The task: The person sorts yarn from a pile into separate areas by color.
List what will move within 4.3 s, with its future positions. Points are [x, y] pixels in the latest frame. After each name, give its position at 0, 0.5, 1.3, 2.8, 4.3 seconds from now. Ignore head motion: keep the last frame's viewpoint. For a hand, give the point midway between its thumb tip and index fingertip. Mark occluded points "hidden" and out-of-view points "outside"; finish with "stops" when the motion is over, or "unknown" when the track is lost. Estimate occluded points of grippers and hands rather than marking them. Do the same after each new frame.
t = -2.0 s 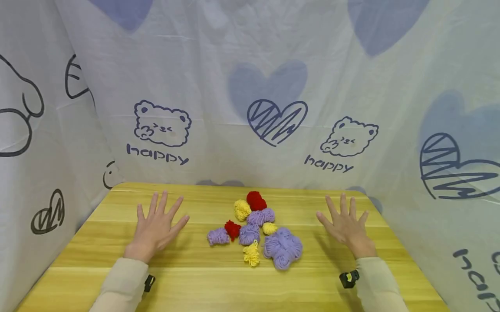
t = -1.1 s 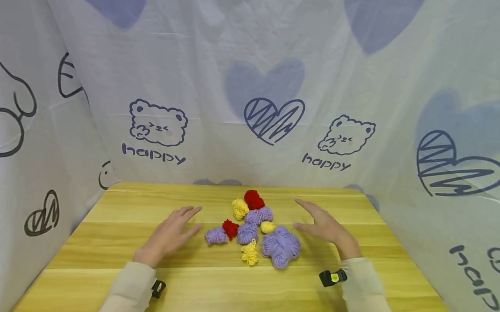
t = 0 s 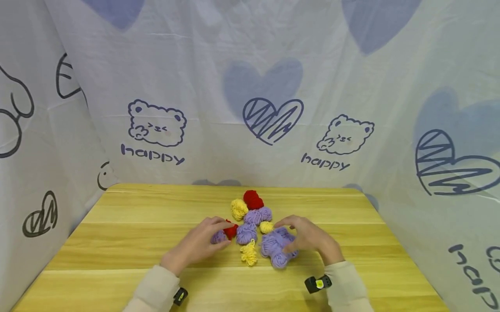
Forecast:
left hand: [232, 230] [244, 241] [253, 250] [254, 253] [243, 256]

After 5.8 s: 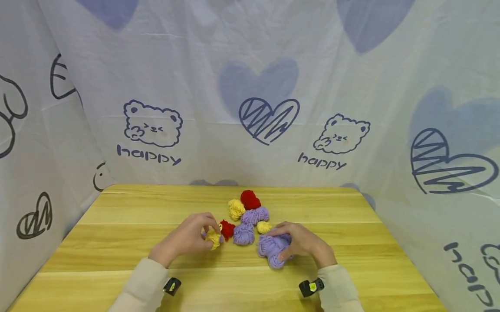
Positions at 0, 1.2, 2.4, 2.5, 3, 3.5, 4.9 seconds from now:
yellow yarn bundle: [212, 238] [187, 217] [171, 208] [170, 207] [167, 207] [166, 205] [166, 202]
left hand: [215, 235] [193, 218] [177, 205] [176, 205] [173, 206] [172, 203] [182, 194]

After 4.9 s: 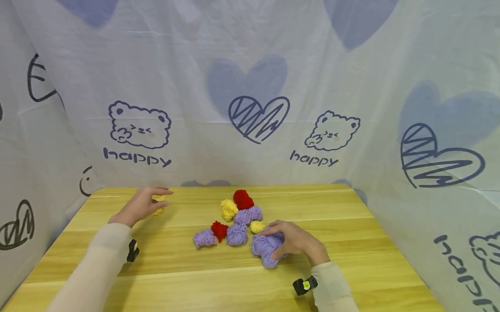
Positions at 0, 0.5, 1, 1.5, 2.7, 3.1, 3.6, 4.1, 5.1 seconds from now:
small red yarn bundle: [220, 231] [220, 231] [220, 231] [220, 231] [220, 229] [220, 225] [211, 212] [183, 220] [149, 241]
left hand: [173, 196] [196, 204] [213, 217] [222, 225] [226, 228] [226, 223] [219, 213] [192, 219] [162, 239]

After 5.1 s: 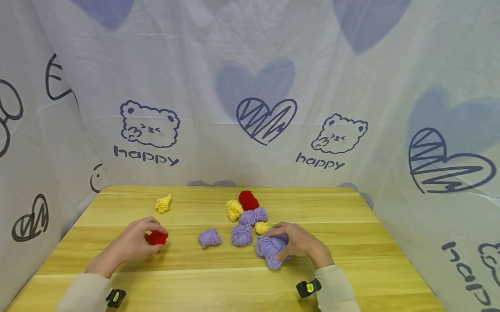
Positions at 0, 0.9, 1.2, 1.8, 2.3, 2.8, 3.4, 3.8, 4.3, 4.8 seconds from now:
small red yarn bundle: [156, 238] [144, 250] [139, 253] [130, 260] [129, 262] [127, 263] stops
left hand: [169, 237] [157, 248] [153, 252] [145, 259] [143, 260] stops

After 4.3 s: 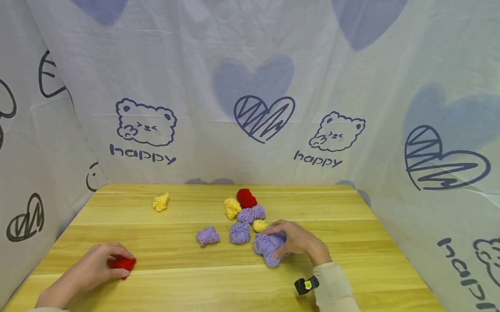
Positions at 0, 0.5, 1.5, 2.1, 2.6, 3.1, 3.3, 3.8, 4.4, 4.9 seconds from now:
large purple yarn bundle: [271, 246] [271, 246] [274, 247] [278, 244] [285, 240] [295, 233] [300, 229] [317, 228] [343, 229] [356, 228]
right hand: [265, 241] [265, 241] [271, 242] [275, 240] [282, 234] [290, 228] [295, 225] [311, 223] [336, 224] [349, 222]

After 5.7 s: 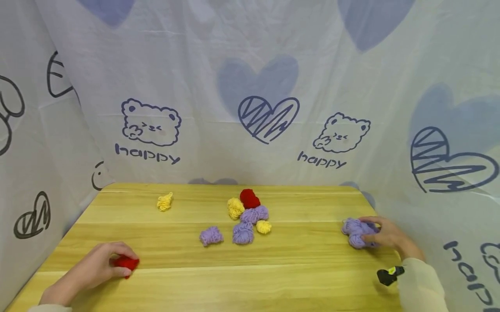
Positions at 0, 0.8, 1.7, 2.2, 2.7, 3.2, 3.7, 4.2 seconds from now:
left hand: [142, 262] [142, 261] [142, 262] [142, 260] [146, 252] [158, 248] [187, 241] [200, 241]

